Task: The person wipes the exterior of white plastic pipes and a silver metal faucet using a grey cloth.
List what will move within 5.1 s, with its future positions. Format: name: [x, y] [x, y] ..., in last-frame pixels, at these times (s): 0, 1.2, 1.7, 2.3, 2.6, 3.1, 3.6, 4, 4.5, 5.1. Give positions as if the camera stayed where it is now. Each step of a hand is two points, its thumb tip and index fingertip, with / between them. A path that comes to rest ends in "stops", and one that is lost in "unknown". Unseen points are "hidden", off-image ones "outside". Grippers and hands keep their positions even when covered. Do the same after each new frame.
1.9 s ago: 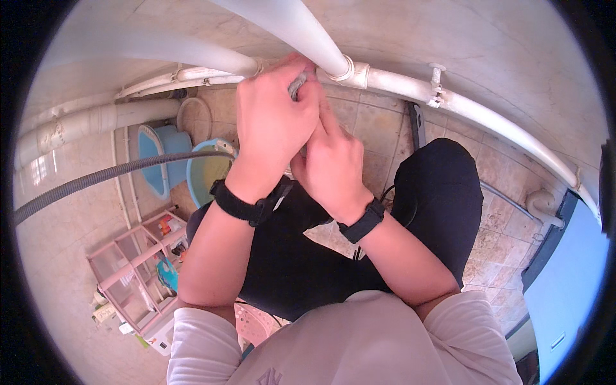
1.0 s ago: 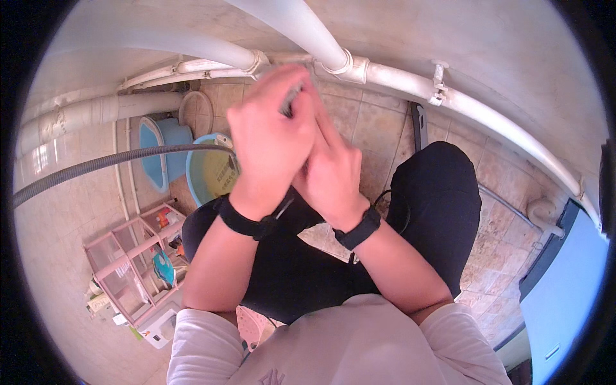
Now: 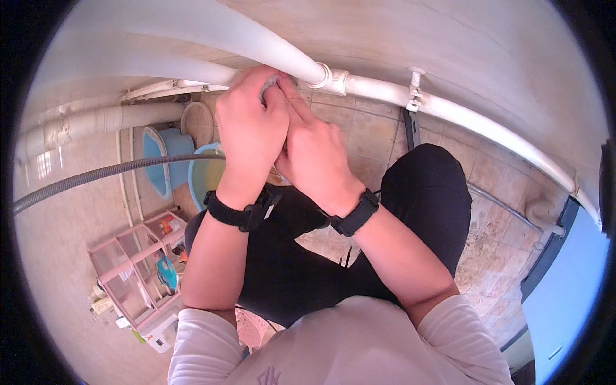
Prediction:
grey cloth: [269, 90] [260, 111] [244, 137] [222, 91] [227, 100] [245, 110] [242, 70] [200, 84] [226, 72] [201, 80]
left hand: [271, 83]/[277, 68] [268, 115]/[255, 110] [251, 140]/[244, 132] [201, 84]/[193, 55] [218, 75]/[234, 44] [230, 113]/[219, 85] [245, 74]/[228, 74] [198, 86]/[193, 91] [228, 70]/[233, 75] [208, 65]/[218, 71]
right hand: [277, 139]/[277, 94] [272, 145]/[282, 83] [288, 159]/[263, 106] [264, 147]/[257, 119] [288, 135]/[281, 119] [263, 149]/[252, 111] [255, 119]/[248, 69] [220, 114]/[206, 82] [243, 111]/[231, 67] [213, 85]/[205, 68]

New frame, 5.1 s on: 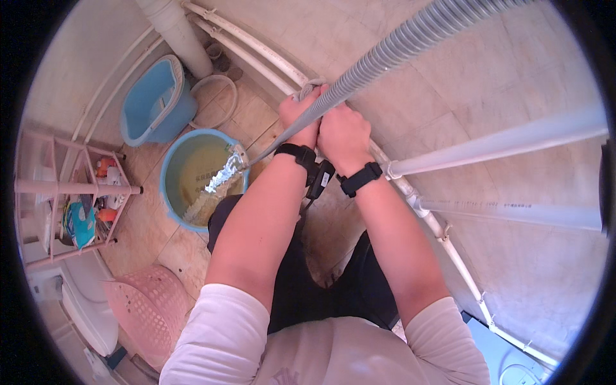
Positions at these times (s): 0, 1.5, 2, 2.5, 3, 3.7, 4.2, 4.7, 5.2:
grey cloth: [307, 90] [309, 109] [343, 149] [385, 186] [383, 190] [386, 186] [395, 188] [388, 201] [396, 210]
left hand: [322, 86]/[313, 94] [308, 108]/[294, 111] [345, 150]/[327, 148] [385, 187]/[380, 175] [379, 191]/[392, 178] [382, 188]/[390, 176] [390, 189]/[404, 176] [383, 203]/[395, 194] [394, 211]/[410, 200]
right hand: [328, 115]/[329, 93] [311, 138]/[316, 109] [331, 192]/[354, 157] [359, 223]/[397, 194] [354, 221]/[385, 192] [353, 220]/[383, 190] [359, 219]/[392, 192] [348, 228]/[379, 203] [362, 238]/[396, 213]

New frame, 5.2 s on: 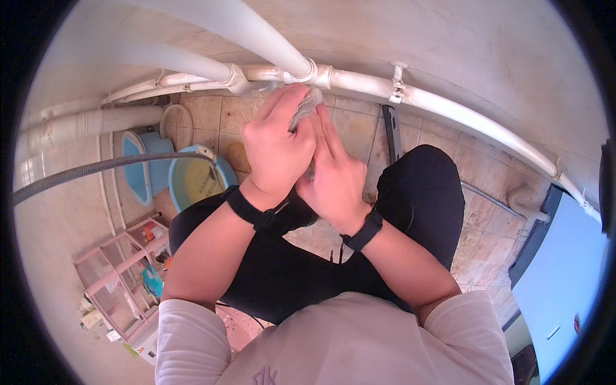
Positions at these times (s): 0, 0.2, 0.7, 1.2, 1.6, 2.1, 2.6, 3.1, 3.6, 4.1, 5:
grey cloth: [305, 108] [307, 112] [310, 124] [308, 124] [320, 104] [339, 120] [368, 117] [354, 123] [393, 112] [402, 127] [405, 114]
left hand: [298, 112]/[304, 85] [296, 114]/[311, 86] [297, 123]/[315, 97] [291, 123]/[314, 103] [300, 112]/[331, 89] [322, 130]/[348, 115] [348, 128]/[385, 113] [345, 123]/[374, 106] [378, 142]/[412, 129] [388, 130]/[423, 114] [394, 115]/[412, 94]
right hand: [303, 165]/[310, 111] [304, 170]/[314, 113] [302, 181]/[312, 128] [291, 184]/[304, 139] [289, 168]/[314, 118] [301, 175]/[337, 134] [317, 177]/[362, 133] [321, 174]/[358, 132] [323, 178]/[369, 137] [334, 172]/[379, 137] [364, 163]/[402, 126]

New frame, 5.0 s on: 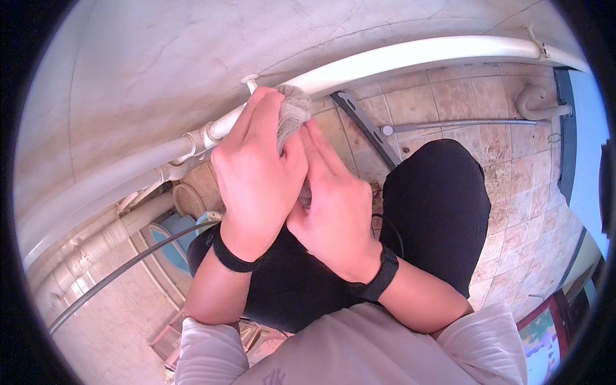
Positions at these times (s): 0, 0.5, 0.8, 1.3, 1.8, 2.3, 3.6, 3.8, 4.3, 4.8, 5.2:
grey cloth: [293, 114] [310, 112] [320, 138] [277, 117] [251, 117] [316, 136] outside outside outside [108, 373] [89, 349]
left hand: [280, 124]/[278, 92] [294, 137]/[296, 100] [310, 147]/[310, 118] [294, 146]/[277, 113] [260, 123]/[241, 98] [300, 117]/[296, 101] outside outside/[150, 384] outside/[117, 379] outside/[93, 374] [92, 352]/[80, 340]
right hand: [286, 184]/[301, 126] [299, 185]/[313, 133] [307, 185]/[320, 145] [289, 182]/[292, 147] [301, 133]/[287, 111] [370, 144]/[358, 122] outside outside outside/[107, 365] [87, 350]/[107, 338] [93, 353]/[75, 331]

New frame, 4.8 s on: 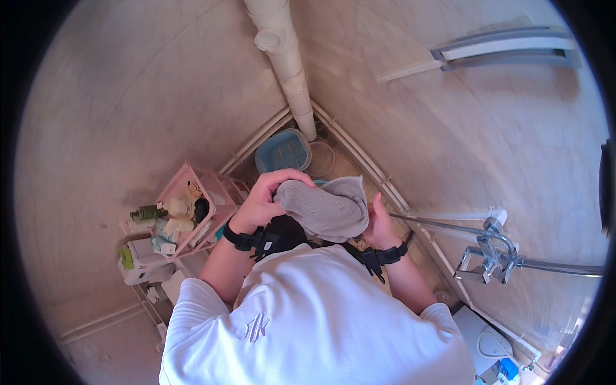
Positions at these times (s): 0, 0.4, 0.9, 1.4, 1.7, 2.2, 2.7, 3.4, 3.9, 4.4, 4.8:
grey cloth: [324, 208] [290, 144] [270, 41] [304, 47] [290, 44] [276, 47] [270, 50] [269, 46] stops
left hand: [300, 206]/[314, 185] [269, 138]/[285, 119] [262, 28]/[252, 29] [295, 35]/[276, 32] [289, 42]/[280, 45] [279, 49]/[273, 50] [275, 50]/[267, 47] [277, 41]/[274, 29] stops
right hand: [371, 199]/[345, 195] [304, 164]/[317, 127] [282, 39]/[302, 30] [322, 31]/[337, 32] [304, 22]/[313, 16] [287, 36]/[288, 24] [280, 41]/[279, 29] [280, 35]/[283, 35] stops

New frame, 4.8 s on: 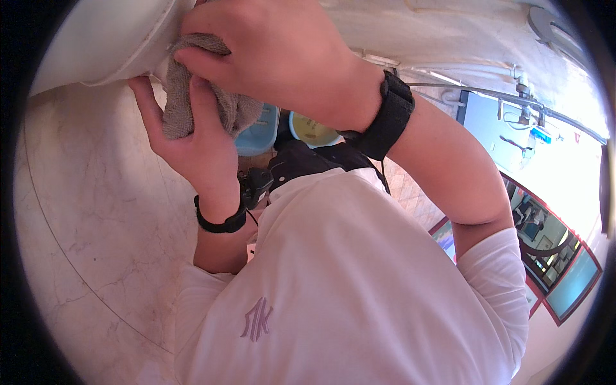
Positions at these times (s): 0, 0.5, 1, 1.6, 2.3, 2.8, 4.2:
grey cloth: [197, 87] [202, 88] [197, 89] [197, 89] [186, 96] [186, 95] [179, 101]
left hand: [196, 70]/[144, 63] [204, 68]/[140, 66] [195, 72]/[147, 64] [195, 72]/[148, 64] [187, 75]/[142, 73] [190, 72]/[144, 70] [185, 77]/[136, 79]

